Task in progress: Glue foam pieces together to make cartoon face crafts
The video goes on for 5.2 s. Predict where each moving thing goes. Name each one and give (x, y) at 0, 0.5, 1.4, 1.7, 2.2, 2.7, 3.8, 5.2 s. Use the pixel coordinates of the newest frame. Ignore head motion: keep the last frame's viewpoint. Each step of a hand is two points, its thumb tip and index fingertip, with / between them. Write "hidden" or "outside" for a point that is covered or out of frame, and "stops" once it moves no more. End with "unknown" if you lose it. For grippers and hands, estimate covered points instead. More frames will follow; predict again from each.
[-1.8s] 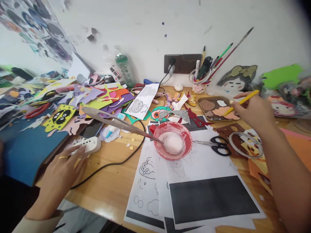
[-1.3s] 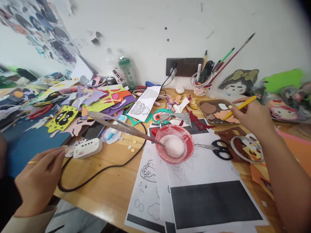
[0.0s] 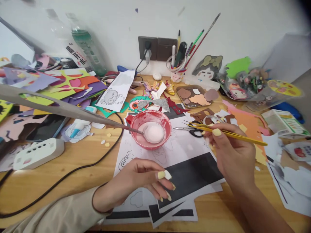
yellow tweezers: (226, 133) (219, 156) (211, 147) (209, 150) (215, 171) (208, 173) (198, 176) (196, 171)
small white foam piece: (168, 175) (163, 170) (159, 173) (161, 171) (163, 167) (162, 172) (162, 176) (163, 170)
left hand: (165, 172)/(168, 178) (163, 166)/(160, 173) (164, 167)/(160, 173) (165, 176)/(164, 170) (163, 172)/(167, 163) (163, 176)/(166, 168) (162, 178)/(164, 170) (162, 175)/(165, 163)
right hand: (213, 132)/(212, 129) (205, 153)/(203, 149) (199, 145)/(199, 145) (196, 151)/(194, 148) (192, 170)/(189, 169) (196, 176)/(192, 171) (196, 177)/(194, 172) (196, 169)/(191, 170)

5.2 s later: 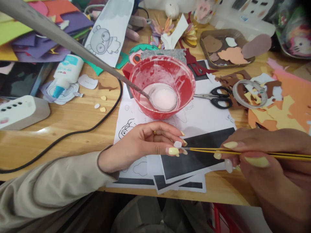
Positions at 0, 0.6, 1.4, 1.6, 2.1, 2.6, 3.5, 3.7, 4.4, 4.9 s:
yellow tweezers: (248, 153) (245, 148) (242, 147) (241, 147) (237, 158) (237, 165) (237, 157) (237, 156) (235, 149) (235, 150)
left hand: (176, 150)/(182, 136) (176, 149)/(182, 134) (176, 149)/(181, 133) (175, 149)/(181, 134) (175, 144)/(179, 132) (175, 147)/(179, 133) stops
right hand: (246, 150)/(235, 150) (234, 145)/(227, 145) (233, 144)/(228, 141) (231, 144)/(226, 143) (231, 158)/(228, 150) (227, 169)/(214, 167) (227, 157)/(220, 152) (231, 154)/(223, 152) (229, 145)/(224, 146) (229, 144)/(222, 149)

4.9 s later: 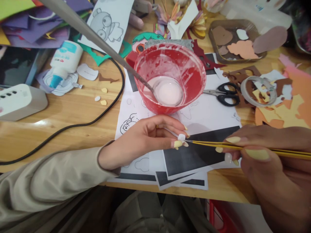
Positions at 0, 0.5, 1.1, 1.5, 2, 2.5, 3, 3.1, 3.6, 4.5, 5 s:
yellow tweezers: (250, 149) (249, 149) (245, 150) (246, 149) (248, 156) (248, 166) (247, 158) (248, 158) (249, 155) hidden hidden
left hand: (181, 144)/(186, 132) (181, 144)/(187, 134) (180, 145)/(185, 133) (180, 146)/(186, 135) (180, 139)/(187, 135) (181, 140)/(187, 144) (181, 140)/(186, 145) (180, 141)/(185, 147) (180, 141)/(184, 147) (179, 139)/(181, 143) (183, 141)/(179, 145)
right hand: (244, 143)/(234, 148) (244, 143)/(237, 146) (237, 151)/(231, 147) (238, 145)/(231, 146) (244, 155)/(231, 152) (236, 168)/(221, 165) (245, 158)/(233, 156) (246, 159)/(236, 156) (248, 156)/(237, 151) unknown

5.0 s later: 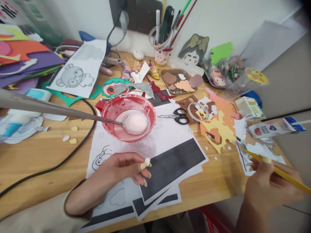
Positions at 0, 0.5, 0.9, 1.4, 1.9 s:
yellow tweezers: hidden hidden (261, 174) (269, 171) (234, 163)
left hand: (148, 163)/(146, 167) (148, 163)/(149, 167) (147, 164)/(147, 167) (159, 153)/(159, 158) (147, 167)/(150, 171)

